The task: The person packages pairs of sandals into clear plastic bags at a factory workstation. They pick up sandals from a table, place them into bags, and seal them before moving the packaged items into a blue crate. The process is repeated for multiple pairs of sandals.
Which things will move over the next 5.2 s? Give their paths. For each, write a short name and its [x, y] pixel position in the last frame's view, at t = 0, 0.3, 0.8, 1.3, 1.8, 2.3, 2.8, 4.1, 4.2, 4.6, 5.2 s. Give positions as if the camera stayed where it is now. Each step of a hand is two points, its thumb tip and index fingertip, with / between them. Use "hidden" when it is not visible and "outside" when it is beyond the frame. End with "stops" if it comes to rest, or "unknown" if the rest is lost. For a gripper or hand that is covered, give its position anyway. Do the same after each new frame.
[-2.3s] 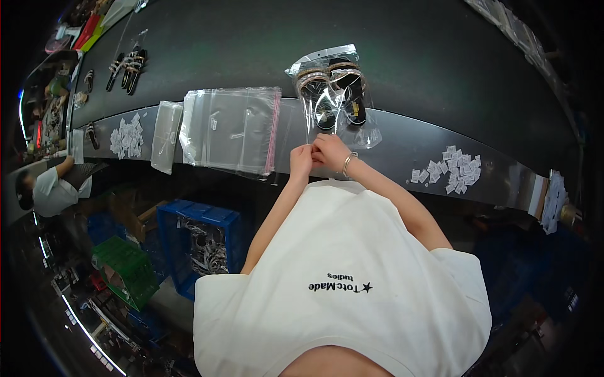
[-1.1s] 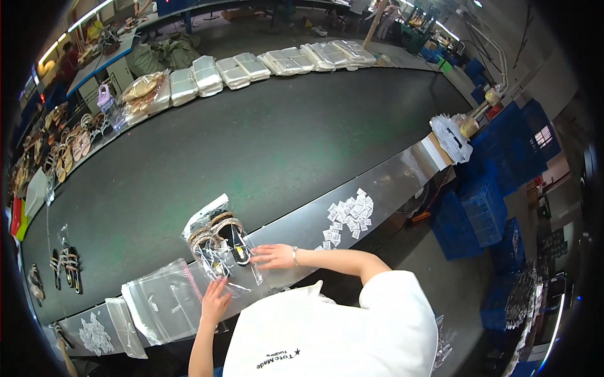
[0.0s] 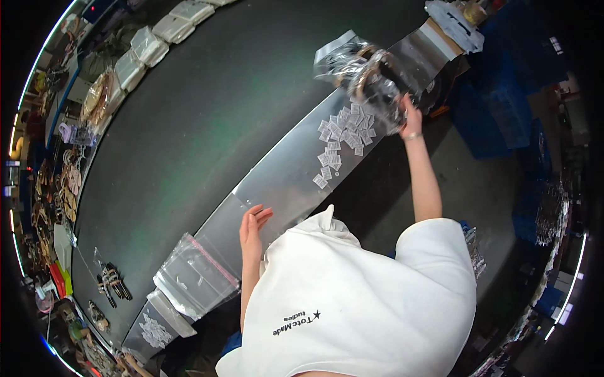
pair of black sandals with glitter straps: [111, 281] [111, 281] [111, 281] [111, 281] [111, 281] [111, 281] [121, 271] [220, 217] [221, 217] [208, 211] [210, 260]
small white desiccant packet: hidden hidden [334, 165] [352, 193] [340, 184] [326, 173] [303, 173] [272, 205] [269, 205] [238, 206] [236, 246]
left hand: [250, 213]/[261, 206] [237, 250]/[244, 243] [237, 280]/[240, 274] [218, 271]/[220, 266] [198, 264]/[199, 260] [140, 272]/[137, 270] [117, 268]/[117, 280] [211, 221]/[201, 219] [212, 217]/[201, 216] [215, 216]/[207, 217] [205, 268]/[201, 267]
right hand: [405, 96]/[400, 95] [380, 106]/[387, 98] [330, 172]/[336, 161] [352, 201]/[354, 194] [324, 175]/[330, 165] [323, 165]/[323, 159] [303, 173]/[299, 165] [271, 204]/[277, 201] [268, 203]/[275, 200] [236, 207]/[241, 204] [233, 246]/[236, 229]

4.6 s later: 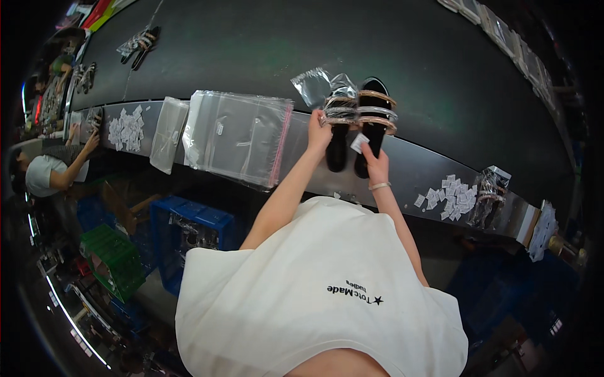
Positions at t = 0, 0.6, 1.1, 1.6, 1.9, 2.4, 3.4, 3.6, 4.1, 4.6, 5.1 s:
pair of black sandals with glitter straps: [357, 123] [300, 149] [296, 148] [290, 144] [334, 98] [383, 85] [351, 123] [354, 123] stops
clear plastic bag: hidden [244, 134] [245, 137] [258, 132] [329, 77] [384, 68] [349, 125] [351, 126] [357, 124] stops
small white desiccant packet: [360, 143] [314, 161] [309, 162] [299, 159] [337, 118] [385, 103] hidden hidden hidden hidden hidden
left hand: [328, 122]/[322, 115] [256, 140]/[254, 136] [247, 136]/[248, 135] [278, 135]/[284, 128] [325, 153]/[339, 144] [354, 177]/[353, 139] [313, 167]/[322, 172] [316, 167]/[324, 171] [322, 170]/[325, 175] [326, 168]/[332, 174] [312, 171]/[318, 173]
right hand: [360, 143]/[360, 143] [316, 161]/[328, 150] [310, 163]/[325, 156] [301, 158]/[311, 153] [341, 129]/[349, 120] [387, 106]/[384, 102] [340, 195]/[343, 189] [330, 179]/[335, 174] [325, 176]/[329, 172] [357, 188]/[364, 184] [391, 231]/[394, 230]

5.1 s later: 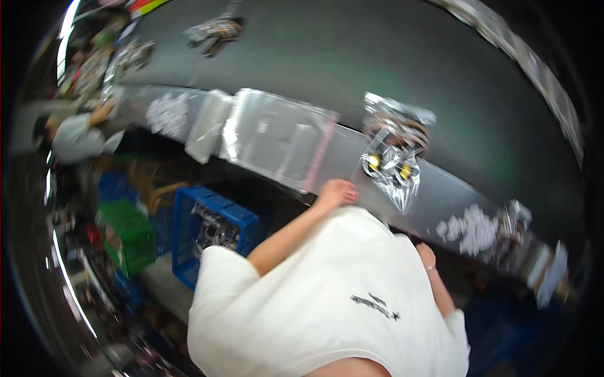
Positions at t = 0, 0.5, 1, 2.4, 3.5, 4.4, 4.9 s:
pair of black sandals with glitter straps: [394, 146] [390, 144] [486, 157] [510, 233] stops
pair of black sandals with glitter straps: [217, 34] [217, 34] [217, 34] [217, 34] [241, 27] [387, 124] [399, 160]
clear plastic bag: [396, 146] [391, 141] [494, 150] [510, 233] stops
small white desiccant packet: hidden hidden hidden [468, 212] [408, 189] hidden hidden
left hand: [346, 184]/[352, 187] [353, 169]/[360, 165] [467, 173]/[475, 159] [338, 168]/[341, 159] [251, 41]/[232, 25] [401, 154]/[390, 135] [382, 143]/[372, 139]
right hand: [409, 255]/[413, 254] [411, 192]/[410, 187] [481, 196]/[476, 191] [467, 212]/[474, 211] [407, 187]/[411, 190] [402, 166]/[406, 157] [419, 165]/[421, 157]

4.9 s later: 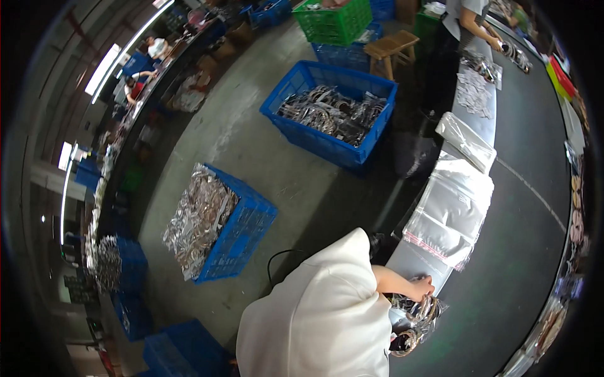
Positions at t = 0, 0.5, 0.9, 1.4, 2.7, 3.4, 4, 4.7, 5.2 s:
pair of black sandals with glitter straps: [413, 320] [443, 305] [450, 304] [431, 276] [433, 319] [439, 323] [440, 321] [429, 318] outside
clear plastic bag: hidden hidden [453, 213] [450, 217] [433, 310] [426, 312] [425, 308] [424, 307] [395, 372]
small white desiccant packet: hidden [429, 311] [412, 319] [408, 290] [409, 317] [427, 322] [428, 318] hidden hidden
left hand: [422, 303]/[428, 295] [441, 279]/[446, 272] [444, 231]/[450, 233] [446, 229]/[448, 227] [393, 304]/[404, 304] [403, 281]/[394, 287] [408, 273]/[399, 277] [417, 273]/[415, 272] [372, 346]/[369, 346]
right hand: [397, 334]/[401, 336] [429, 311]/[432, 312] [416, 315]/[425, 316] [408, 289]/[405, 295] [409, 317]/[405, 318] [391, 283]/[394, 286] [368, 293]/[371, 297] [385, 322]/[386, 320] [342, 375]/[357, 369]

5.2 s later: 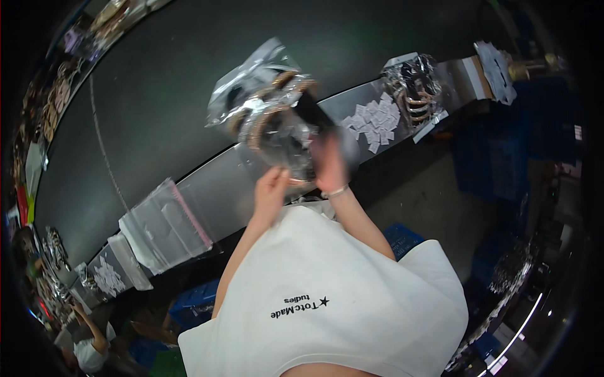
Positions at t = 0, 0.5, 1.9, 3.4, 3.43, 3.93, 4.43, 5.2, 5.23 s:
pair of black sandals with glitter straps: [281, 123] [423, 89] [413, 88] [166, 314] [167, 315] [129, 287] [117, 300] [127, 316] [125, 317]
clear plastic bag: [274, 111] [422, 86] [413, 88] [169, 317] [169, 317] [131, 288] [118, 300] [129, 317] [126, 317]
left hand: [284, 173]/[289, 170] [276, 190]/[275, 181] [241, 250]/[241, 245] [176, 324]/[174, 317] [176, 324]/[174, 317] [138, 327]/[135, 323] [134, 348]/[133, 329] [135, 333]/[135, 326] [131, 332]/[131, 326]
right hand: [341, 137]/[320, 134] [448, 117]/[442, 115] [379, 129]/[382, 122] [127, 355]/[121, 349] [119, 354]/[111, 344] [122, 258]/[133, 238] [102, 263]/[108, 247] [109, 299]/[110, 290] [108, 300]/[108, 292]

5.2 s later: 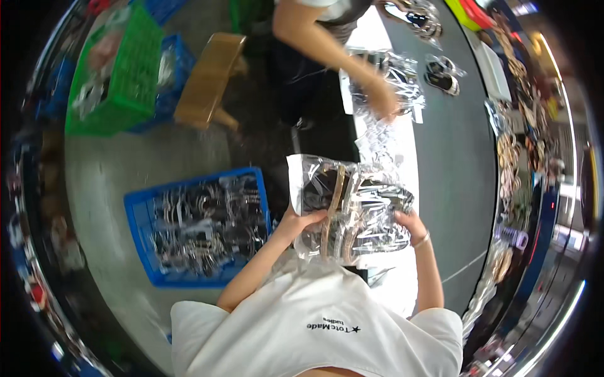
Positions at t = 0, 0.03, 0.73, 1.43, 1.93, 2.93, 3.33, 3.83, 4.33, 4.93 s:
pair of black sandals with glitter straps: [351, 209] [354, 204] [399, 75] [402, 106] [304, 235] [304, 313] [260, 308] [201, 227] [205, 203] [206, 203]
clear plastic bag: [347, 209] [350, 204] [397, 74] [400, 104] [303, 234] [303, 313] [259, 307] [201, 227] [205, 203] [206, 203]
stack of bagged sandals: [385, 83] [385, 83] [407, 100] [409, 95] [301, 214] [302, 299] [263, 298] [207, 230] hidden hidden
left hand: [327, 218]/[320, 195] [330, 207]/[325, 186] [367, 62]/[367, 65] [379, 105]/[361, 77] [270, 267]/[260, 245] [280, 326]/[280, 315] [234, 313]/[239, 306] [177, 230]/[182, 227] [234, 296]/[227, 286] [249, 312]/[238, 297]
right hand: [398, 216]/[395, 207] [398, 208]/[396, 198] [429, 75]/[424, 81] [440, 114]/[432, 112] [355, 212]/[350, 206] [335, 299]/[331, 296] [291, 299]/[288, 294] [228, 219]/[229, 217] [211, 212]/[209, 202] [212, 249]/[222, 239]

